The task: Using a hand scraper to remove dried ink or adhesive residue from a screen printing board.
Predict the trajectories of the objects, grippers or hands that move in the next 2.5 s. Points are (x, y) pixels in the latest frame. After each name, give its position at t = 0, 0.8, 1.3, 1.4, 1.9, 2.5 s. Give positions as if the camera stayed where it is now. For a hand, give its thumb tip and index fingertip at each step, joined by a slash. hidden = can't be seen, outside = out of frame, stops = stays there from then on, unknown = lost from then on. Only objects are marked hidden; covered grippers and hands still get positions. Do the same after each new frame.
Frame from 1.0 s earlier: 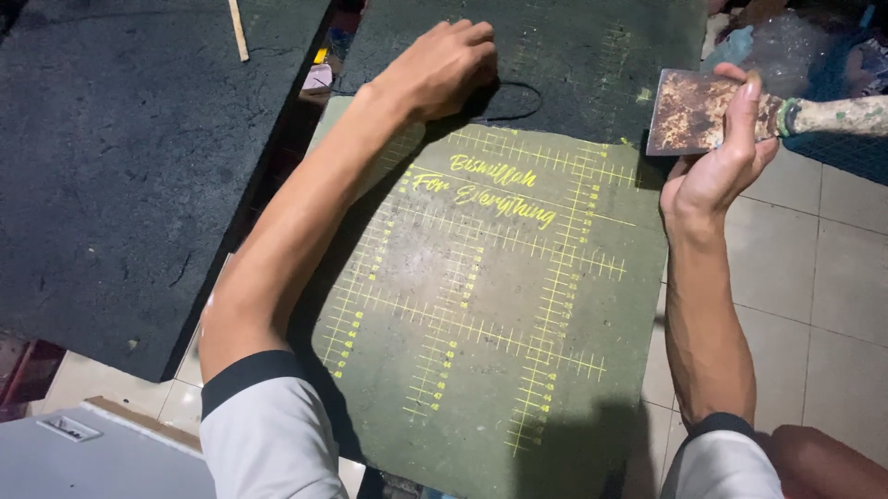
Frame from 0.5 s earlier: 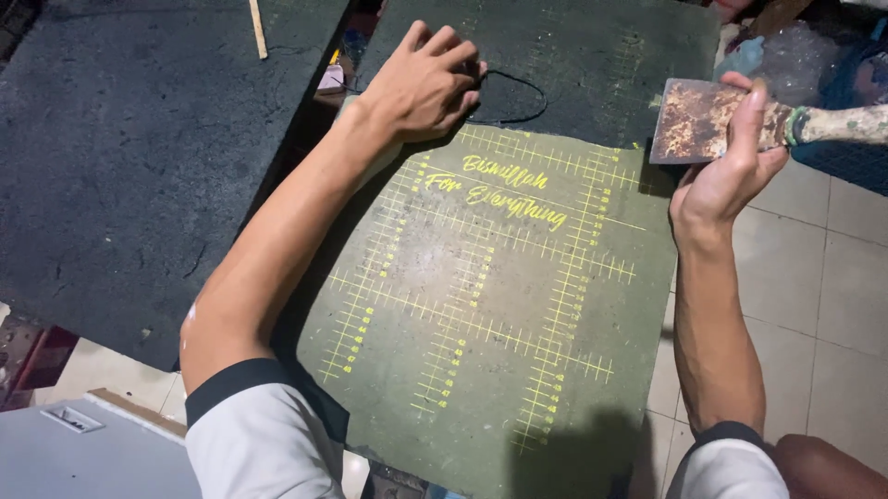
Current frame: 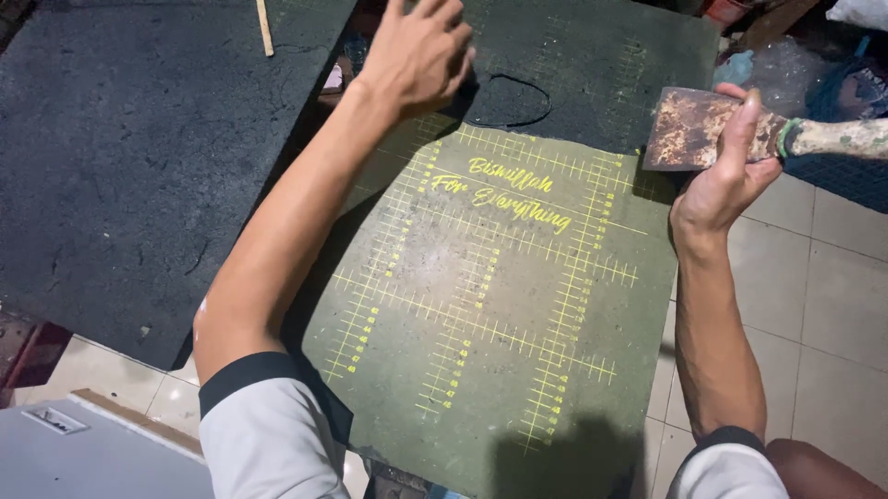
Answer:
rusty hand scraper with paint-crusted handle: (774, 136) (763, 137) (755, 134) (756, 135) (766, 131) (614, 229)
stringy clump of black dried ink: (497, 78) (501, 76) (469, 82) (471, 79) (466, 74) (458, 76)
left hand: (474, 54)/(453, 38) (490, 69)/(493, 66) (462, 93)/(466, 61) (471, 88)/(469, 54) (433, 75)/(445, 66) (579, 187)/(582, 165)
right hand: (751, 102)/(707, 100) (737, 101)/(695, 106) (732, 102)/(694, 107) (732, 103)/(693, 106) (720, 118)/(748, 107) (623, 184)/(604, 170)

